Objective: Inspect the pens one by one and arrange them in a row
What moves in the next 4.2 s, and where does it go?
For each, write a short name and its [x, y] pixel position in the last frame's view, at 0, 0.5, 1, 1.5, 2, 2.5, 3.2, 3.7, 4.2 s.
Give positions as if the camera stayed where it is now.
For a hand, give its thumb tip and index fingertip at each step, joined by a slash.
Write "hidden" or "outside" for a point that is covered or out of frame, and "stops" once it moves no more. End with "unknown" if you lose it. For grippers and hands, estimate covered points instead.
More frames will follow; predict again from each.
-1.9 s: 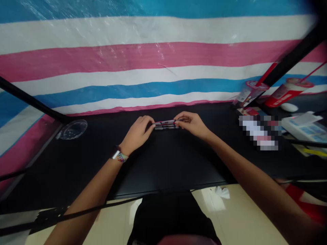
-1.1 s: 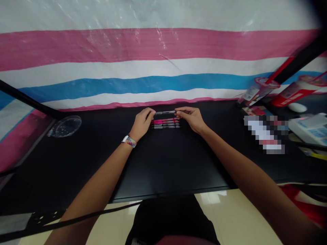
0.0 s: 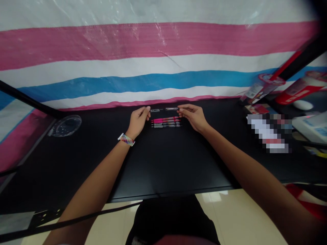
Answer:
left hand: [150, 106]/[149, 117] [148, 104]/[148, 118] [156, 112]/[156, 105] [155, 110]/[156, 105] [157, 112]/[159, 111] stops
right hand: [179, 110]/[178, 107] [184, 107]/[184, 106] [178, 111]/[177, 109] [178, 111]/[177, 109] [179, 110]/[179, 108] [184, 108]/[179, 107] stops

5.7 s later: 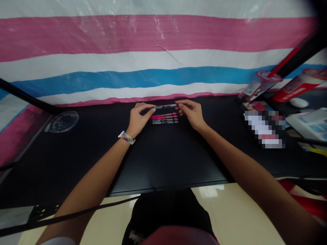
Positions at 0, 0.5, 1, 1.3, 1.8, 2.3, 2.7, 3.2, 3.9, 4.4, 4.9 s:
grey and black pen: [166, 107] [164, 112] [165, 113] [165, 113] [164, 125] stops
grey and black pen: [166, 123] [166, 123] [166, 123] [166, 123] [165, 137] [164, 140] [164, 126] [165, 112] stops
grey and black pen: [166, 120] [166, 120] [166, 120] [166, 120] [165, 134] stops
pink and red pen: [165, 115] [165, 115] [165, 115] [165, 115] [164, 128] stops
pink and red pen: [165, 118] [165, 118] [165, 118] [165, 118] [165, 131] stops
left hand: [155, 109]/[156, 107] [152, 113]/[155, 112] [151, 111]/[154, 109] [152, 109]/[153, 103] [152, 125]/[154, 121] [143, 125]/[144, 121] [160, 131]/[161, 127] [157, 114]/[160, 111] [157, 117]/[160, 115] [157, 115]/[161, 111] [157, 114]/[157, 110]
right hand: [178, 105]/[175, 103] [176, 111]/[171, 112] [179, 109]/[172, 107] [177, 111]/[173, 101] [176, 129]/[169, 116] [173, 143]/[169, 144] [175, 127]/[173, 127] [175, 110]/[175, 110] [173, 112]/[173, 110] stops

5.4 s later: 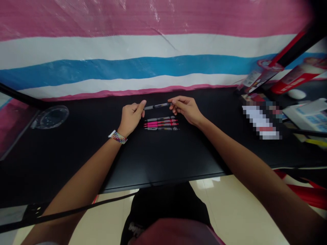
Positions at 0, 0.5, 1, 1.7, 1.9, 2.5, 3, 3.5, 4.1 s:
grey and black pen: [157, 106] [160, 106] [161, 104] [161, 99] [161, 99] [160, 103] [160, 104] [161, 104] [162, 102]
left hand: [146, 100]/[144, 118] [152, 106]/[147, 100] [148, 102]/[147, 110] [144, 101]/[142, 101] [144, 102]/[144, 100] [151, 107]/[148, 104] [148, 103]/[148, 96] [150, 106]/[151, 108] [150, 104]/[150, 106]
right hand: [171, 100]/[169, 102] [172, 104]/[172, 101] [174, 103]/[175, 100] [180, 99]/[181, 96] [180, 99]/[181, 96] [173, 104]/[173, 100] [172, 104]/[173, 101] [172, 105]/[173, 102] [178, 99]/[167, 98]

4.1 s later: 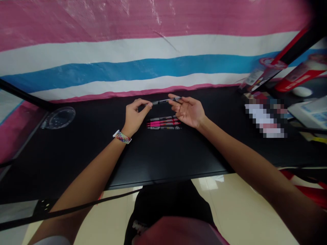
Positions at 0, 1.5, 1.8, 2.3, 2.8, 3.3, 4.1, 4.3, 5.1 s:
grey and black pen: [165, 101] [164, 101] [166, 102] [165, 102] [163, 113] [163, 115] stops
grey and black pen: [165, 128] [165, 128] [165, 128] [165, 128] [165, 128] [165, 128] [165, 128] [164, 128] [163, 112]
left hand: [152, 104]/[152, 106] [155, 105]/[154, 105] [156, 106]/[156, 105] [157, 108]/[156, 107] [156, 112]/[156, 113] [156, 115]/[155, 115] [154, 111]/[156, 112] [155, 111]/[156, 112] [159, 113]/[157, 115]
right hand: [180, 99]/[169, 97] [179, 92]/[170, 95] [180, 93]/[172, 96] [175, 96]/[170, 98] [173, 112]/[170, 111] [175, 114]/[170, 115] [165, 128]/[169, 129] [166, 132]/[168, 130] [169, 111]/[170, 113]

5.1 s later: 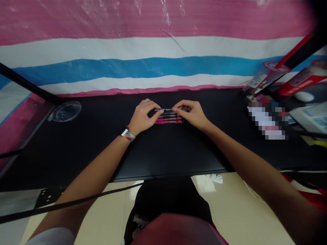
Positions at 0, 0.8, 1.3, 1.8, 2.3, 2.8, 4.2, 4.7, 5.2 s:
grey and black pen: [168, 110] [167, 107] [168, 106] [167, 102] stops
left hand: [163, 110]/[161, 113] [160, 108]/[158, 108] [162, 110]/[160, 109] [158, 105]/[156, 103] [155, 103]/[153, 103] [153, 99]/[152, 108] [153, 101]/[154, 102] [156, 105]/[154, 102] [155, 102]/[155, 97]
right hand: [173, 109]/[174, 111] [178, 104]/[178, 104] [178, 104]/[179, 103] [179, 102]/[180, 100] stops

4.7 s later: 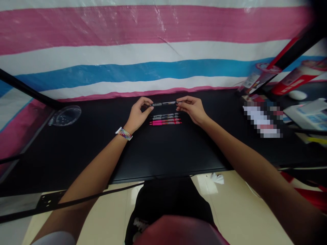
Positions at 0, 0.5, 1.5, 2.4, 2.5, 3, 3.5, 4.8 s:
right hand: [177, 104]/[177, 101] [177, 104]/[177, 101] [177, 104]/[177, 102] [181, 100]/[174, 97] [182, 99]/[174, 97] [182, 98]/[175, 98] [184, 97]/[177, 95] [184, 95]/[177, 96]

